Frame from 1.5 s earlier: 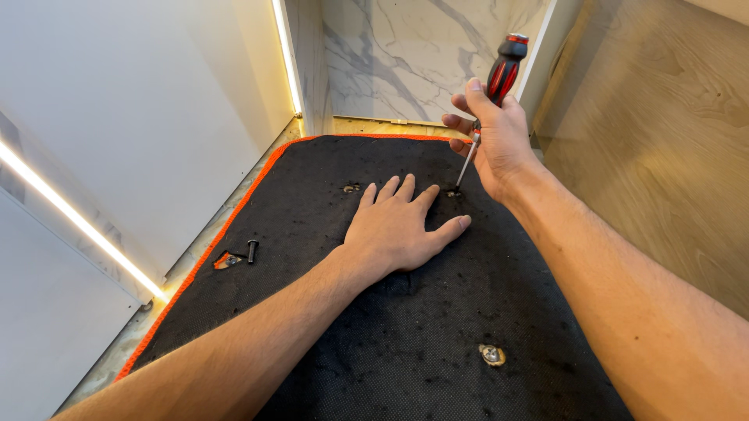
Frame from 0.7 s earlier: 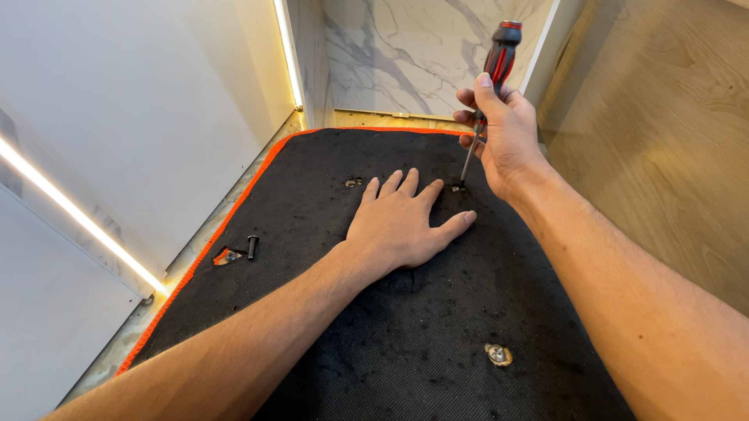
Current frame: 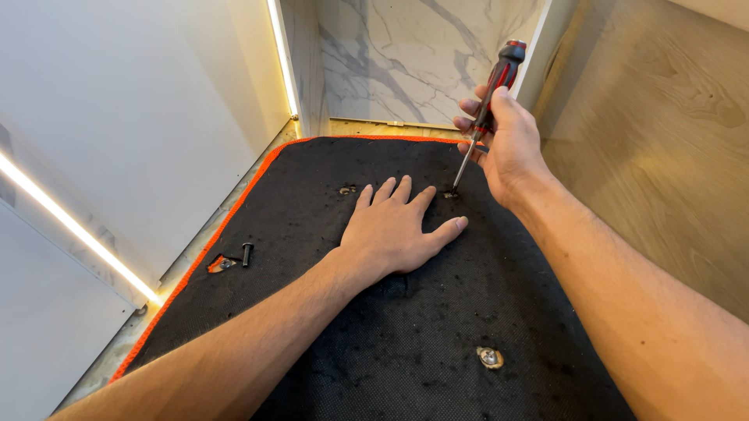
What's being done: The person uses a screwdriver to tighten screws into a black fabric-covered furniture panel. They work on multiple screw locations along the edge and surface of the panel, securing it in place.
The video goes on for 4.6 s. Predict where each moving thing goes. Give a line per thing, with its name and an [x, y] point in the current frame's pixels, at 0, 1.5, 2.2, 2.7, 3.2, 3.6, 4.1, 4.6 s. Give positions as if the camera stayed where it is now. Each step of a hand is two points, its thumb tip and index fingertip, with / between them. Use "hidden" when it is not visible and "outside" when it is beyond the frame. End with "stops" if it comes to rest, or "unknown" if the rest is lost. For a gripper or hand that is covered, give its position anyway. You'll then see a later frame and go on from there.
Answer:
right hand: [500, 86]/[478, 93] [490, 87]/[473, 90] [487, 87]/[474, 96] [489, 86]/[470, 92] [484, 85]/[469, 94] [484, 90]/[466, 93] [470, 93]/[471, 98] [483, 92]/[481, 99]

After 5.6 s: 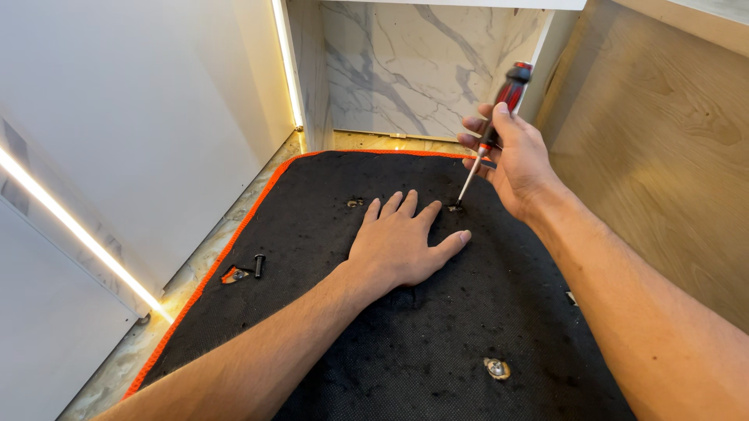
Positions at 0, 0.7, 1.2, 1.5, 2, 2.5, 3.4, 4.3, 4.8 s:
left hand: [464, 237]/[433, 203] [551, 340]/[502, 258] [560, 362]/[552, 301] [500, 295]/[486, 245] [461, 261]/[433, 217] stops
right hand: [501, 105]/[483, 111] [484, 104]/[479, 112] [500, 102]/[487, 109] [497, 108]/[485, 109] [490, 109]/[481, 116] [496, 100]/[483, 109] [499, 103]/[481, 106] [493, 106]/[492, 111] [490, 104]/[491, 109]

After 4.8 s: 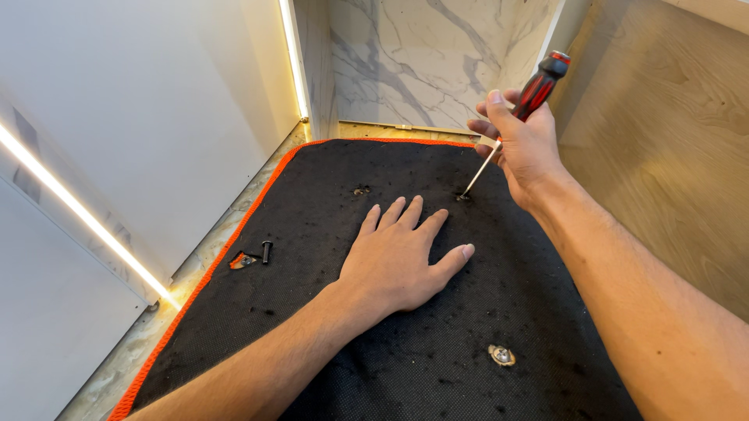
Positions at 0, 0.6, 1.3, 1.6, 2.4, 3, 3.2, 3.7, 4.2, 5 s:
red and black screwdriver: [515, 119] [493, 114] [496, 115] [505, 115] [512, 120] [504, 115] [497, 112] [490, 111] [485, 111] [494, 114]
left hand: [465, 252]/[438, 211] [465, 251]/[438, 210] [464, 250]/[437, 208] [465, 251]/[438, 209] [477, 217]/[448, 187] [474, 219]/[456, 179] [474, 221]/[457, 182] [474, 221]/[461, 198] [476, 223]/[462, 203] [480, 224]/[459, 212]
right hand: [499, 94]/[501, 99] [490, 101]/[485, 94] [480, 108]/[486, 97] [479, 116]/[504, 108] [484, 118]/[517, 114] [499, 92]/[530, 43] [481, 104]/[516, 45] [474, 99]/[506, 31] [474, 110]/[505, 42] [480, 111]/[510, 41]

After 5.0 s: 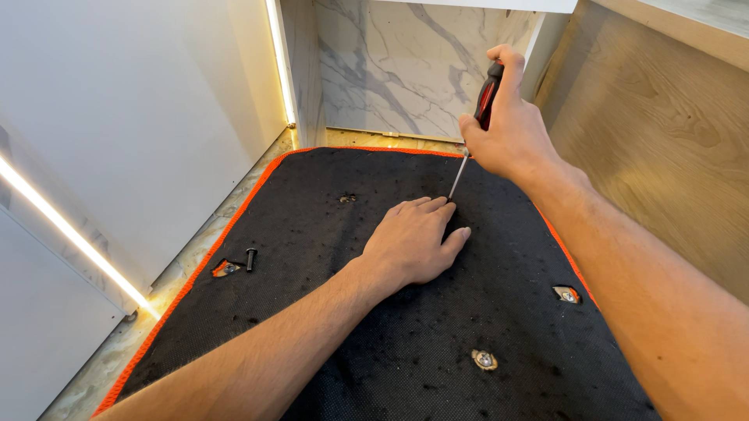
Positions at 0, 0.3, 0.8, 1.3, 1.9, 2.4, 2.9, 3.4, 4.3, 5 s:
red and black screwdriver: [479, 124] [476, 125] [468, 124] [478, 122] [474, 124] [468, 122] [474, 122] [458, 126] [484, 130] [495, 109]
left hand: [466, 232]/[446, 219] [466, 233]/[446, 218] [466, 233]/[447, 214] [467, 232]/[447, 215] [466, 232]/[445, 216] [463, 232]/[443, 216] [463, 231]/[442, 216] [464, 232]/[442, 213] [464, 258]/[443, 218] [478, 297]/[459, 243]
right hand: [466, 121]/[494, 54] [460, 108]/[490, 43] [462, 119]/[482, 55] [465, 121]/[495, 50] [461, 119]/[489, 50] [458, 124]/[483, 54] [460, 116]/[486, 50] [448, 131]/[465, 55] [473, 120]/[517, 53] [482, 97]/[527, 28]

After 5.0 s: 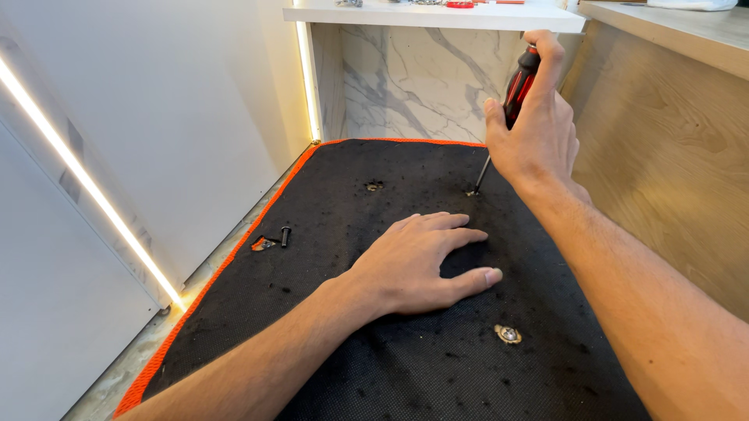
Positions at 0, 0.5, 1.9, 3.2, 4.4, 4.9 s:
red and black screwdriver: [508, 116] [511, 102] [516, 112] [502, 116] [501, 115] [548, 126]
black screw: [286, 236] [286, 236] hidden [364, 187] stops
left hand: [493, 280]/[476, 237] [513, 322]/[497, 261] [280, 246]/[286, 222] [369, 195]/[372, 183] [373, 197]/[372, 185] [367, 191]/[367, 184]
right hand: [495, 105]/[535, 43] [498, 95]/[533, 26] [504, 117]/[548, 37] [487, 118]/[527, 46] [490, 107]/[520, 45] [550, 106]/[596, 100]

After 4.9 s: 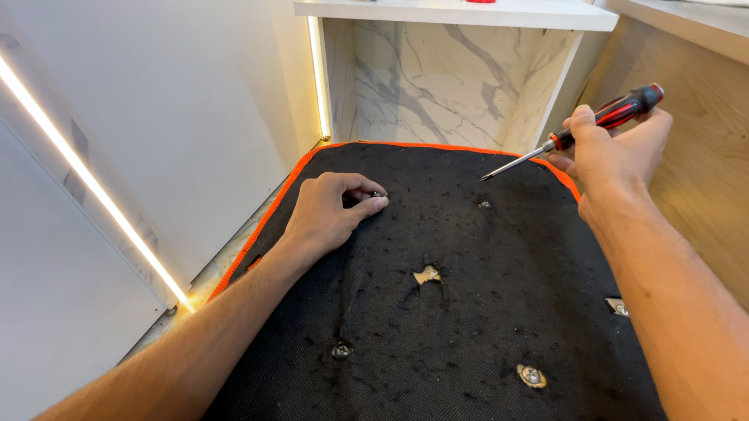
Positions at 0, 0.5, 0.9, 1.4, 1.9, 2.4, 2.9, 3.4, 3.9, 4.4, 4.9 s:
red and black screwdriver: [573, 133] [556, 166] [549, 177] [514, 168] [416, 103] [401, 106] [390, 118] [387, 117] [388, 122] [406, 116] [387, 115]
left hand: [379, 202]/[379, 194] [380, 187]/[378, 180] [378, 190]/[379, 182] [380, 197]/[381, 184] [378, 199]/[376, 188] [375, 200]/[370, 186] [370, 208]/[369, 195] [374, 217]/[366, 193] stops
right hand: [577, 113]/[627, 106] [580, 151]/[607, 167] [564, 163]/[619, 168] [513, 157]/[577, 125] [403, 94]/[448, 26] [382, 105]/[417, 31] [373, 119]/[391, 38] [380, 118]/[386, 37] [375, 123]/[395, 49] [395, 106]/[422, 44] [381, 121]/[394, 43]

